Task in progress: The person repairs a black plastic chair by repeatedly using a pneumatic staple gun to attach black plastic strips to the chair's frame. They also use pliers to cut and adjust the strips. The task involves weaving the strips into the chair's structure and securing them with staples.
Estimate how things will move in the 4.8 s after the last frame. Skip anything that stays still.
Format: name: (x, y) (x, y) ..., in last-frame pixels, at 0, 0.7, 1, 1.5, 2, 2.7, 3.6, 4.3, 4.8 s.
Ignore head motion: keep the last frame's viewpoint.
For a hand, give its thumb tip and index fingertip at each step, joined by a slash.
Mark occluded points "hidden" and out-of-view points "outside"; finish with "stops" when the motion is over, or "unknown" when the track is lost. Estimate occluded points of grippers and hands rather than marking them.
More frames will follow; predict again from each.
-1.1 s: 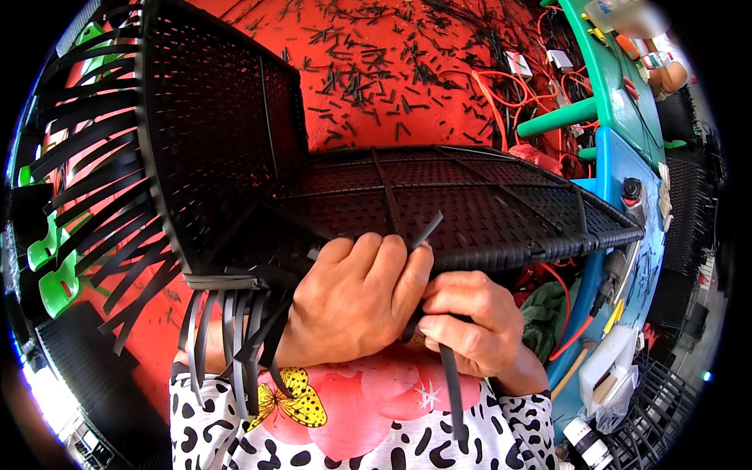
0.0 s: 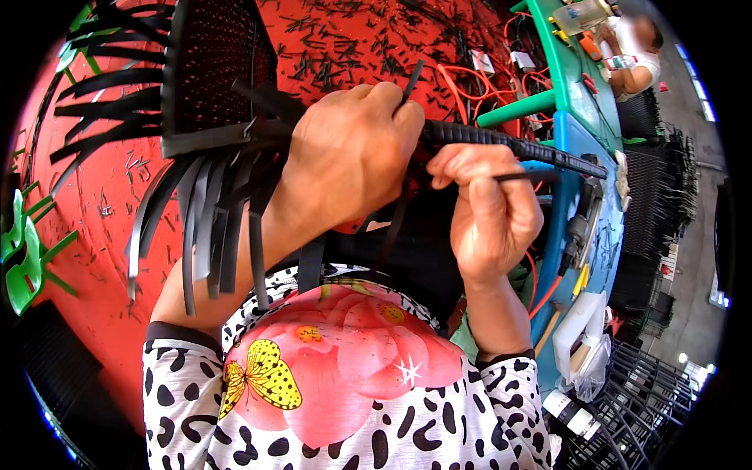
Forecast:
black woven plastic chair: (241, 94) (230, 100) (247, 80) (254, 73) (241, 64) (237, 49) (236, 34) (237, 27) (242, 37)
black plastic weaving strip: (508, 176) (454, 89) (426, 71) (390, 40) (389, 61) (406, 71) (420, 92) (417, 83) (408, 80)
left hand: (398, 150)/(410, 119) (410, 148)/(409, 122) (412, 130)/(411, 101) (397, 129)/(419, 99) (388, 123)/(414, 92) (387, 116)/(412, 90) (395, 99)/(412, 77) (391, 92)/(409, 68) (395, 106)/(412, 79)
right hand: (480, 182)/(459, 172) (448, 48)/(454, 85) (407, 22)/(430, 44) (380, 60)/(416, 73) (411, 93)/(394, 80) (411, 68)/(400, 61) (413, 105)/(430, 45) (420, 89)/(423, 34) (411, 85)/(386, 71)

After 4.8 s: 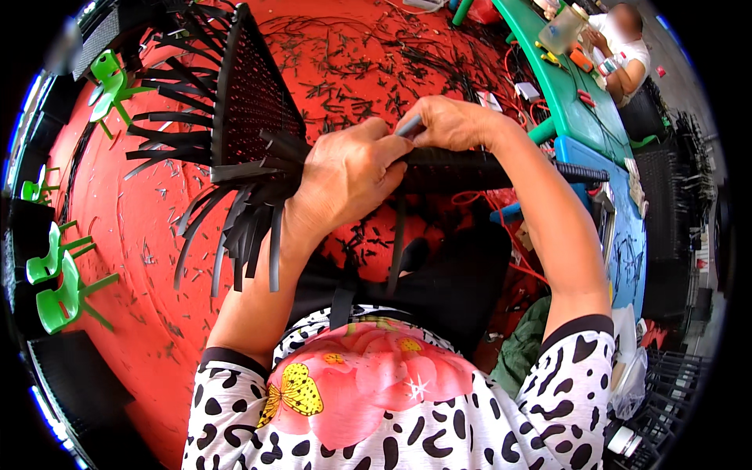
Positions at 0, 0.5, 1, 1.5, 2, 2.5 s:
black woven plastic chair: (268, 123) (277, 124) (277, 118) (274, 125) (275, 136) (273, 139)
black plastic weaving strip: (407, 141) (403, 126) (401, 116) (405, 132) (406, 147) (405, 195)
left hand: (394, 167)/(403, 144) (386, 160)/(403, 140) (386, 150)/(398, 133) (387, 160)/(402, 142) (390, 174)/(403, 156) (395, 173)/(407, 156)
right hand: (410, 145)/(388, 136) (409, 120)/(390, 116) (408, 105)/(390, 105) (412, 138)/(398, 129) (412, 154)/(397, 151) (410, 199)/(418, 183)

